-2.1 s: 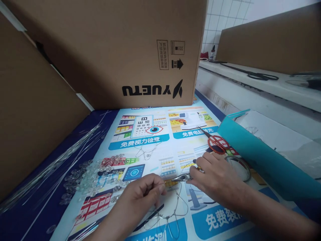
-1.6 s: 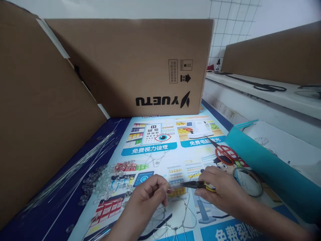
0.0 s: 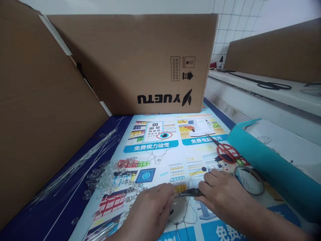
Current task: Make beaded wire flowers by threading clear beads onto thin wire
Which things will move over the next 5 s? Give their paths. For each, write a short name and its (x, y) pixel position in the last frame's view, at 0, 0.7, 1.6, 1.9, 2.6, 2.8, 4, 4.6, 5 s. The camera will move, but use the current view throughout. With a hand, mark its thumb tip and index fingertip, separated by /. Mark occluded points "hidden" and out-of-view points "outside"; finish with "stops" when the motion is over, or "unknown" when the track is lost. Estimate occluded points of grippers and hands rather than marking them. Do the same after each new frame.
yellow-handled needle-nose pliers: (198, 192) (198, 184) (197, 183) (197, 183) (198, 184) (197, 184) (197, 183) (197, 187) (197, 188)
left hand: (173, 195)/(173, 204) (173, 181)/(171, 191) (175, 184)/(174, 193) (174, 183)/(173, 191) (173, 184)/(173, 192) (172, 185)/(173, 193) (173, 185)/(174, 192) (168, 192)/(172, 197) (169, 192)/(172, 197)
right hand: (199, 198)/(202, 193) (195, 187)/(197, 186) (194, 186)/(197, 186) (194, 186)/(197, 186) (194, 187)/(196, 187) (194, 187)/(196, 187) (194, 187)/(197, 187) (195, 192)/(194, 187) (196, 192)/(197, 188)

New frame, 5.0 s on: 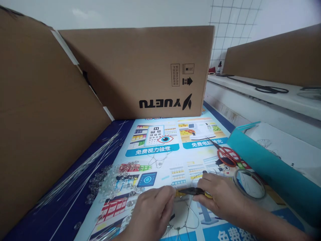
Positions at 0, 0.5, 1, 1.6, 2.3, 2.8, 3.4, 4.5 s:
yellow-handled needle-nose pliers: (199, 191) (199, 189) (202, 193) (201, 197) (201, 198) (201, 199) (202, 195) (201, 200)
left hand: (170, 195)/(173, 200) (175, 191)/(174, 197) (171, 193)/(175, 195) (171, 197)/(176, 201) (171, 197)/(177, 201) (169, 197)/(177, 202) (168, 195)/(174, 200) (169, 199)/(177, 203)
right hand: (197, 196)/(198, 191) (197, 192)/(199, 190) (199, 199)/(205, 198) (198, 205)/(206, 204) (199, 207)/(206, 205) (199, 207)/(206, 207) (198, 201)/(208, 204) (198, 209)/(205, 207)

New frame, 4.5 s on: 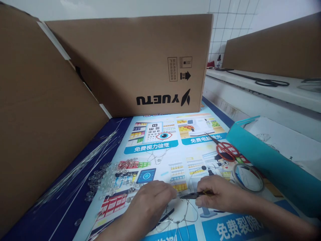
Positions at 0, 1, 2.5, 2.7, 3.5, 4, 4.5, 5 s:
yellow-handled needle-nose pliers: (200, 194) (199, 194) (198, 193) (198, 193) (199, 188) (210, 178) (210, 183) (220, 173)
left hand: (168, 194)/(176, 198) (167, 194)/(175, 198) (170, 192)/(174, 196) (170, 192)/(173, 197) (168, 190)/(174, 191) (168, 188)/(178, 192) (171, 190)/(181, 193) (164, 188)/(176, 182)
right hand: (196, 203)/(204, 201) (197, 200)/(206, 201) (197, 198)/(208, 204) (196, 197)/(207, 203) (195, 190)/(204, 197) (208, 181)/(211, 178) (207, 189)/(204, 184) (169, 192)/(173, 191)

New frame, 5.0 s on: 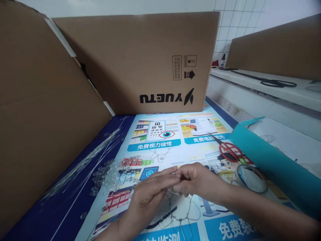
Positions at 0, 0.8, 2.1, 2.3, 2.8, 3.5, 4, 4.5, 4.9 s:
left hand: (168, 186)/(180, 181) (173, 178)/(173, 183) (171, 190)/(178, 194) (170, 190)/(176, 194) (170, 189)/(176, 192) (171, 191)/(176, 194) stops
right hand: (173, 190)/(177, 189) (179, 180)/(177, 186) (183, 182)/(187, 187) (181, 181)/(188, 188) (182, 181)/(189, 187) (183, 183)/(189, 188) (181, 184)/(188, 189) stops

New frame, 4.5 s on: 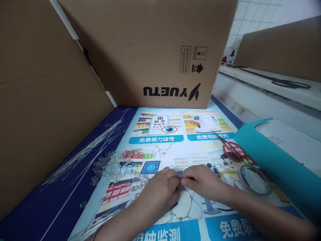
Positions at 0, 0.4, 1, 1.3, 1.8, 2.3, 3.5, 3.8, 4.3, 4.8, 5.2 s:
yellow-handled needle-nose pliers: (227, 173) (227, 173) (227, 173) (227, 173) (227, 173) (227, 173) (221, 181) (219, 178) (223, 180) (213, 189) (209, 189)
left hand: (175, 188)/(178, 191) (174, 186)/(176, 190) (173, 187)/(176, 191) (173, 189)/(177, 192) (174, 189)/(175, 195) (174, 189)/(176, 194) (180, 177)/(181, 182) (182, 175)/(183, 180) (182, 177)/(182, 181) (182, 179)/(191, 185) (183, 180)/(190, 189)
right hand: (185, 181)/(190, 187) (184, 181)/(190, 187) (184, 182)/(186, 188) (184, 183)/(184, 189) (188, 184)/(191, 189) (190, 177)/(193, 181) (229, 185)/(216, 175) (225, 184)/(215, 174) (228, 188)/(220, 177) (217, 199)/(206, 185) (211, 198)/(202, 186)

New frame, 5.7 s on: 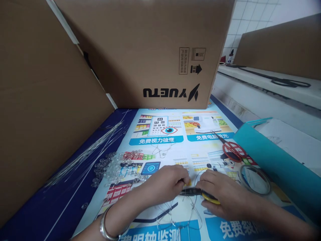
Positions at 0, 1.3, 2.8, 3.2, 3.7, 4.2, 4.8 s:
yellow-handled needle-nose pliers: (202, 193) (202, 192) (202, 191) (202, 191) (202, 192) (210, 184) (212, 185)
left hand: (180, 182)/(187, 189) (181, 182)/(186, 187) (181, 182)/(186, 188) (181, 182)/(185, 188) (181, 182)/(185, 188) (180, 183)/(189, 188) (186, 189)/(190, 191)
right hand: (206, 204)/(197, 192) (204, 202)/(198, 192) (204, 203)/(200, 192) (204, 201)/(199, 192) (202, 200)/(199, 192) (212, 194)/(209, 186) (217, 198)/(211, 186)

